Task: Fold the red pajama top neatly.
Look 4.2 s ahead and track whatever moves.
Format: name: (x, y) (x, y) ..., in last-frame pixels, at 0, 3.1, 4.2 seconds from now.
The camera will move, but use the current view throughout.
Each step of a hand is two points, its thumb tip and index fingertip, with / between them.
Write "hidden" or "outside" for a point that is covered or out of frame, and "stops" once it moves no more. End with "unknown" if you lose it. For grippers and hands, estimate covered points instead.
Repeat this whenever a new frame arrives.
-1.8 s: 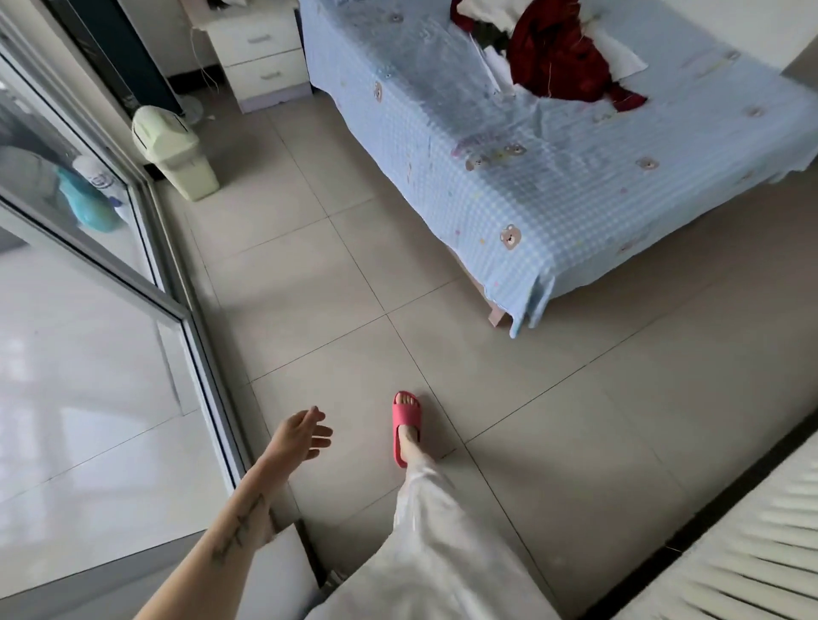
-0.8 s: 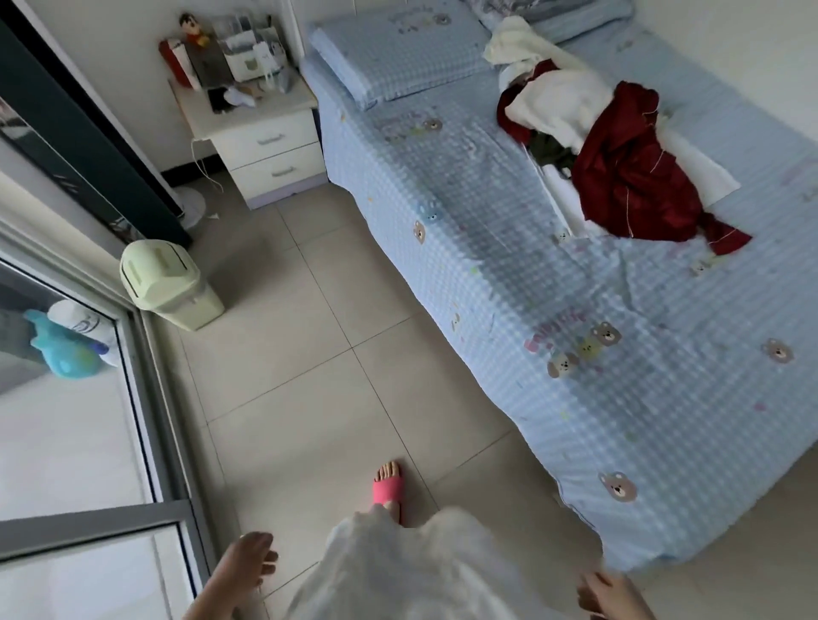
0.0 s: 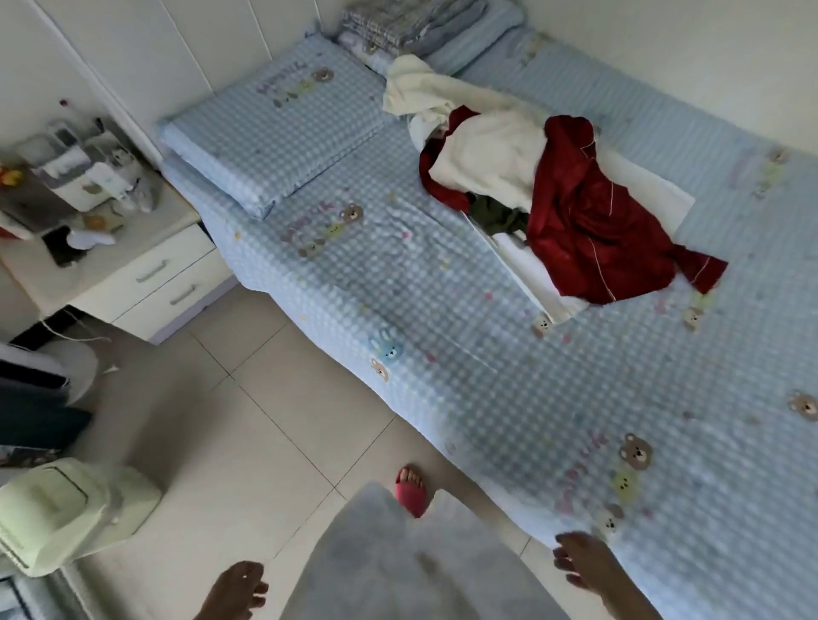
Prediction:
red satin pajama top: (598, 228) (480, 315) (607, 392)

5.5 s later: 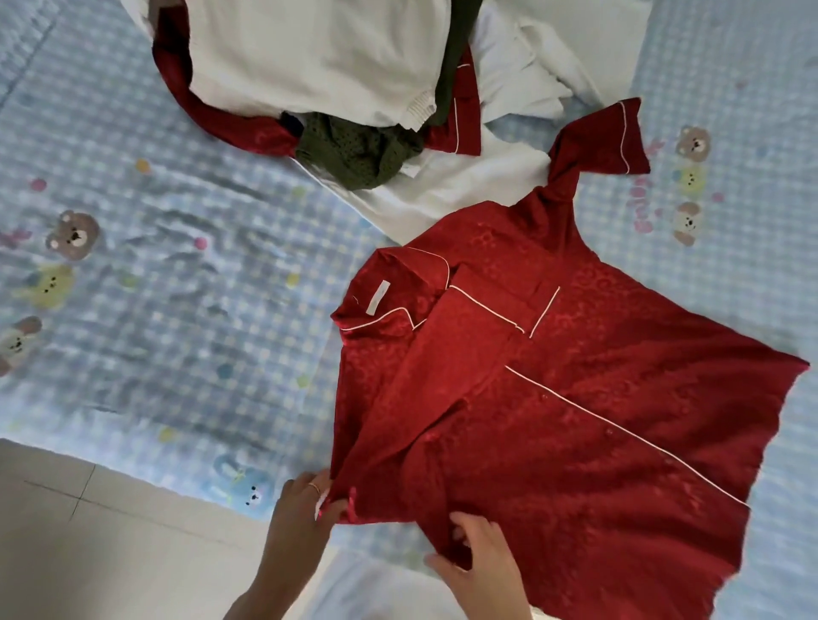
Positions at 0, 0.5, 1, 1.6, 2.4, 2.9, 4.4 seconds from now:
red satin pajama top: (556, 409) (548, 419) (536, 399) (483, 348) (500, 364) (514, 379) (541, 382)
left hand: (351, 499)/(351, 481) (307, 535)/(298, 533) (317, 477)/(316, 470) (303, 361)/(293, 364) (312, 440)/(305, 424) (336, 488)/(353, 459) (562, 319)/(530, 294)
right hand: (425, 590)/(439, 542) outside/(463, 565) (460, 300)/(470, 284) (434, 191)/(434, 184) (506, 236)/(509, 231) (575, 589)/(564, 535) (756, 351)/(769, 338)

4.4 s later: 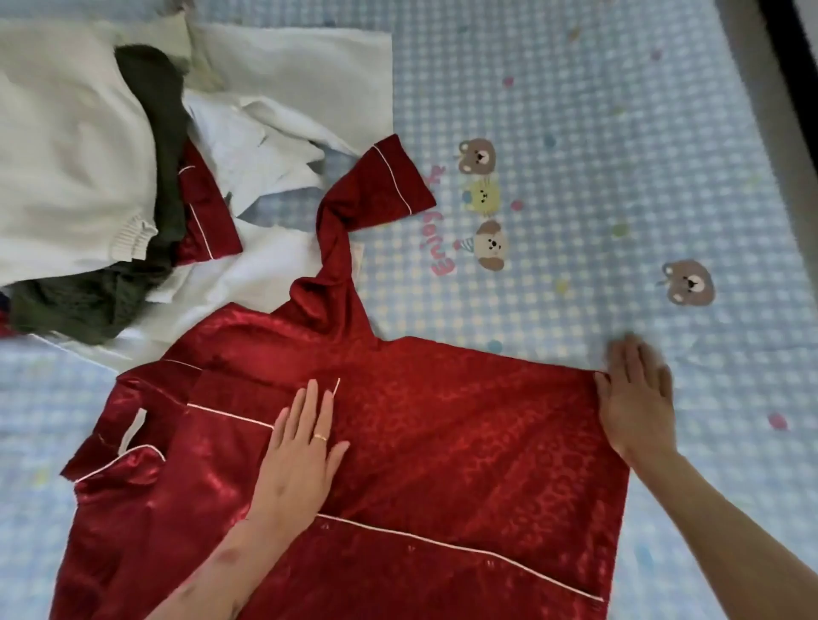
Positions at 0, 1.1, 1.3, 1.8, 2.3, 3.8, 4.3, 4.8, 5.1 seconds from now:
red satin pajama top: (351, 511) (323, 333) (330, 325) (324, 335) (235, 444) (258, 509) (296, 506) (342, 512) (342, 523)
left hand: (346, 430)/(328, 398) (305, 245)/(300, 243) (305, 248)/(300, 239) (313, 253)/(310, 249) (194, 344)/(233, 368) outside outside outside outside
right hand: (605, 373)/(619, 349) (458, 61)/(459, 58) (436, 58)/(451, 32) (452, 94)/(458, 99) (245, 391)/(235, 382) (247, 302)/(261, 277) (354, 356)/(358, 320) (632, 481)/(587, 455) (610, 432)/(579, 425)

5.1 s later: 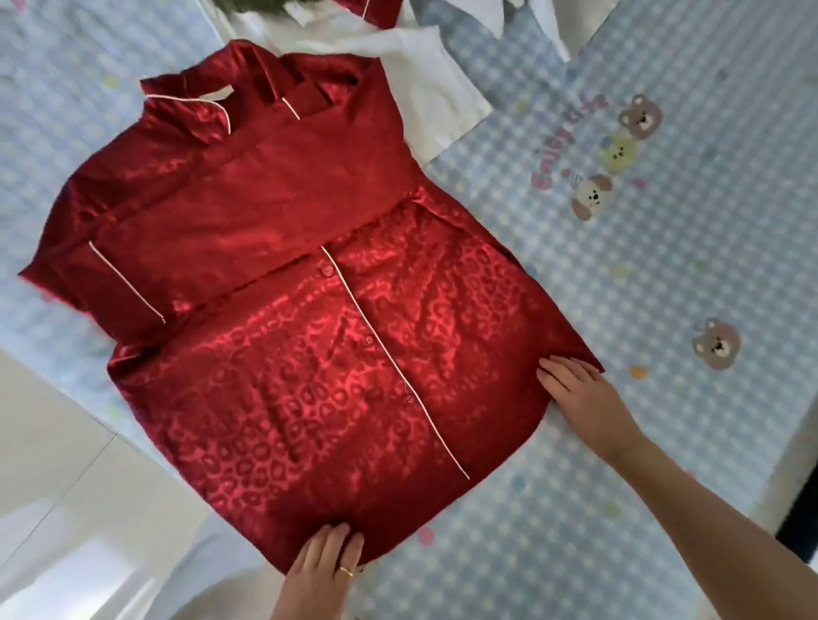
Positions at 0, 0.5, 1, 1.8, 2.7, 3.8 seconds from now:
red satin pajama top: (320, 300) (296, 276) (256, 221) (227, 184) (268, 155) (246, 206)
left hand: (348, 538)/(355, 527) (230, 450)/(253, 422) (78, 273)/(108, 250) (6, 253)/(27, 218) (190, 90)/(184, 85) (21, 283)/(74, 256)
right hand: (568, 391)/(544, 375) (537, 294)/(527, 286) (405, 95)/(394, 88) (349, 20)/(362, 20) (364, 12)/(371, 10) (132, 354)/(113, 335)

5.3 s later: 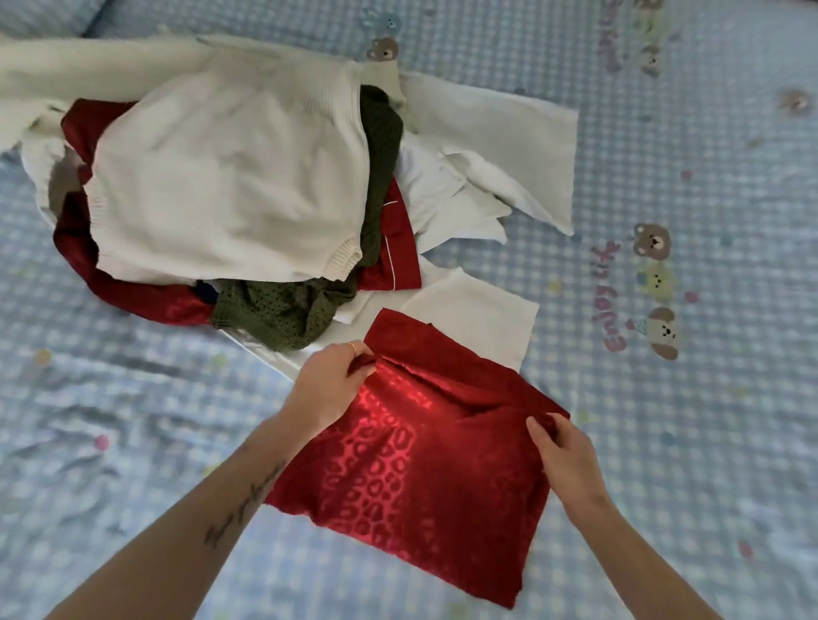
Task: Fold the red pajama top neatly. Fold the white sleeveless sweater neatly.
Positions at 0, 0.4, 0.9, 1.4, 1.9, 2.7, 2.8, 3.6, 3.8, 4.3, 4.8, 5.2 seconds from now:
red satin pajama top: (422, 460) (429, 454) (434, 448) (437, 441) (622, 546) (815, 619) stops
white sleeveless sweater: (230, 173) (230, 173) (230, 173) (230, 173) (230, 173) (230, 173) (230, 173) (230, 173) (230, 173) (218, 176) (359, 390) (404, 446)
left hand: (372, 366)/(374, 362) (417, 379)/(425, 349) (419, 325)/(414, 309) (337, 438)/(319, 441) (519, 578)/(501, 571) outside/(749, 611) outside/(687, 565) (331, 488)/(318, 491) (220, 419)/(209, 392) (299, 313)/(285, 260) (344, 509)/(344, 484) (281, 597)/(299, 549)
right hand: (530, 416)/(525, 425) (541, 404)/(547, 393) (564, 397)/(560, 395) (513, 491)/(526, 490) (779, 578)/(779, 587) outside outside (477, 454)/(480, 407) (356, 335)/(362, 298) (341, 274)/(316, 248) (560, 557)/(520, 490) outside/(471, 562)

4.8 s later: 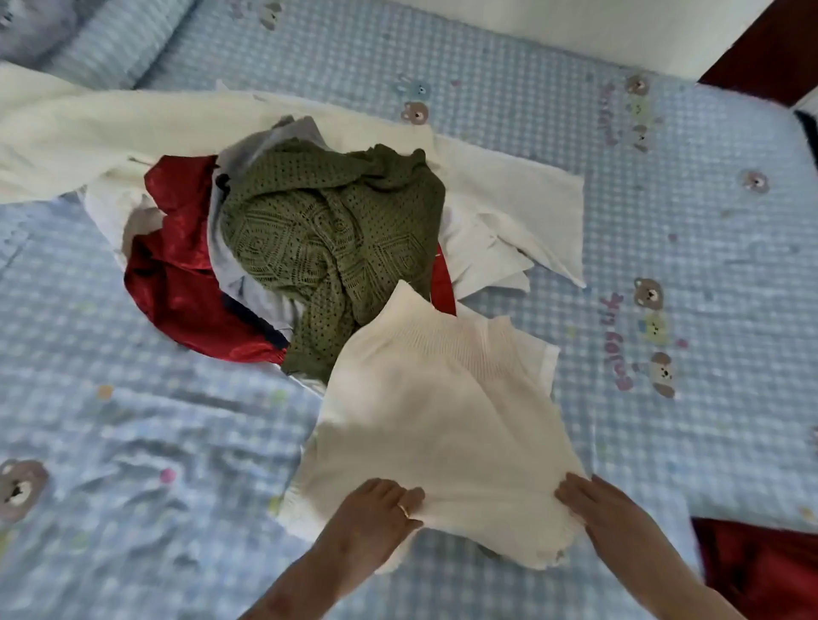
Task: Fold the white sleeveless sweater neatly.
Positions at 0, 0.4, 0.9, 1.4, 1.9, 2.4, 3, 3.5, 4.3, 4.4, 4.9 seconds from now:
white sleeveless sweater: (435, 428) (449, 465) (460, 466) (486, 550) outside (491, 538) (472, 449) (481, 455) (484, 496) (477, 526) (480, 528)
left hand: (416, 535)/(411, 511) (348, 619)/(359, 574) (353, 605)/(372, 584) outside outside (389, 400)/(386, 418) (364, 521)/(348, 489) (440, 538)/(432, 542) outside outside (390, 554)/(357, 512)
right hand: (603, 572)/(567, 515) outside/(515, 580) (598, 615)/(599, 591) outside outside (633, 436)/(633, 451) (593, 510)/(592, 502) (581, 585)/(586, 604) outside outside (613, 530)/(618, 507)

